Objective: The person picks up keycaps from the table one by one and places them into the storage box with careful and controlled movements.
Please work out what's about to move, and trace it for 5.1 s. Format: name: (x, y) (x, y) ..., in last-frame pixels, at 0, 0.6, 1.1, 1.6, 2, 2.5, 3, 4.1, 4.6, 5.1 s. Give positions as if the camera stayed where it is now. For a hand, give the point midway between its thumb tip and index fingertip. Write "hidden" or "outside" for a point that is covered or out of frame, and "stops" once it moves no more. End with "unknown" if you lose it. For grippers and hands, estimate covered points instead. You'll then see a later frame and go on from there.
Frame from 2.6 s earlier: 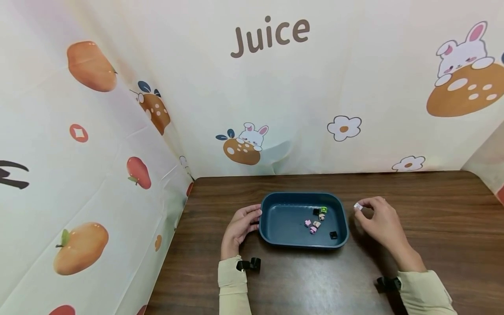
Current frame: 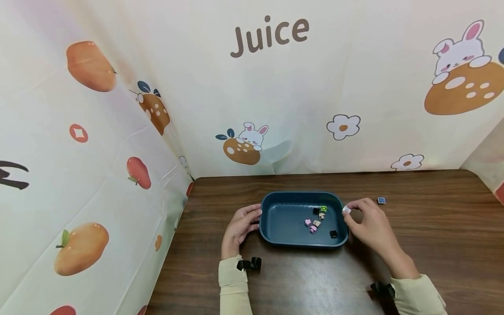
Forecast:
white keycap: (346, 210) (341, 211) (340, 211) (337, 212) (334, 212) (332, 213) (328, 215) stops
right hand: (348, 213) (343, 214) (341, 214) (338, 216) (336, 217) (333, 218) (330, 219) (333, 215) (339, 213) (344, 210)

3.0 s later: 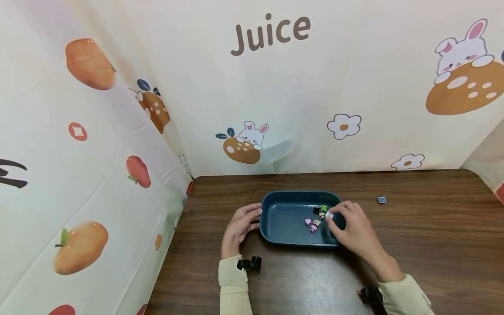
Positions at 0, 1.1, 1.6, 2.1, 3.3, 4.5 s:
right hand: (330, 219) (333, 215) (339, 213) (345, 210) (363, 206) (381, 203)

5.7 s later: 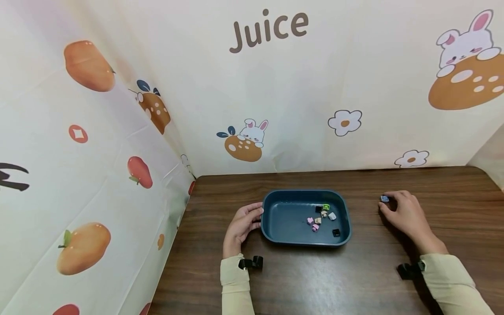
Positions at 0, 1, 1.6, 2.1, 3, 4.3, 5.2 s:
blue patterned keycap: (384, 199) (384, 200) (385, 200) (384, 201) (382, 200) (375, 199) (370, 202)
right hand: (386, 201) (388, 203) (388, 204) (387, 205) (385, 203) (378, 203) (374, 206)

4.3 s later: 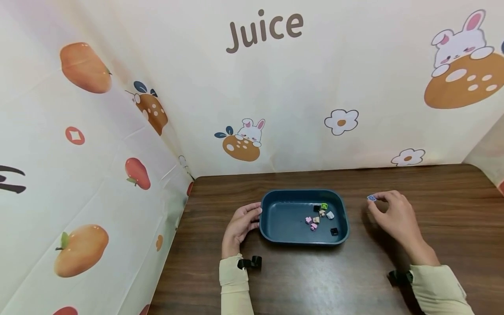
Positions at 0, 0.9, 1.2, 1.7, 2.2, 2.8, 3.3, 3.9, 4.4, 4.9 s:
blue patterned keycap: (372, 198) (368, 201) (366, 201) (361, 202) (355, 204) (348, 206) (343, 210) (338, 212) (334, 213) (329, 214)
right hand: (375, 202) (371, 205) (368, 205) (364, 206) (357, 209) (350, 211) (344, 215) (339, 218) (335, 219) (330, 220)

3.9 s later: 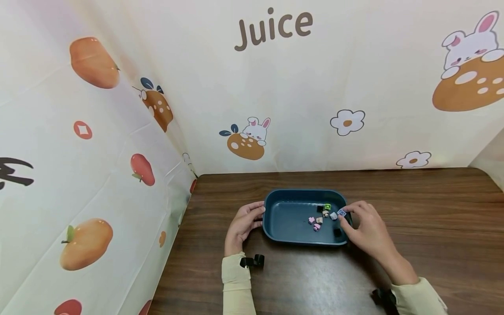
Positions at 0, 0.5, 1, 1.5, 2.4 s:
blue patterned keycap: (342, 213) (338, 213) (333, 215) (327, 217) (325, 218)
right hand: (343, 218) (339, 219) (334, 220) (328, 221) (326, 222)

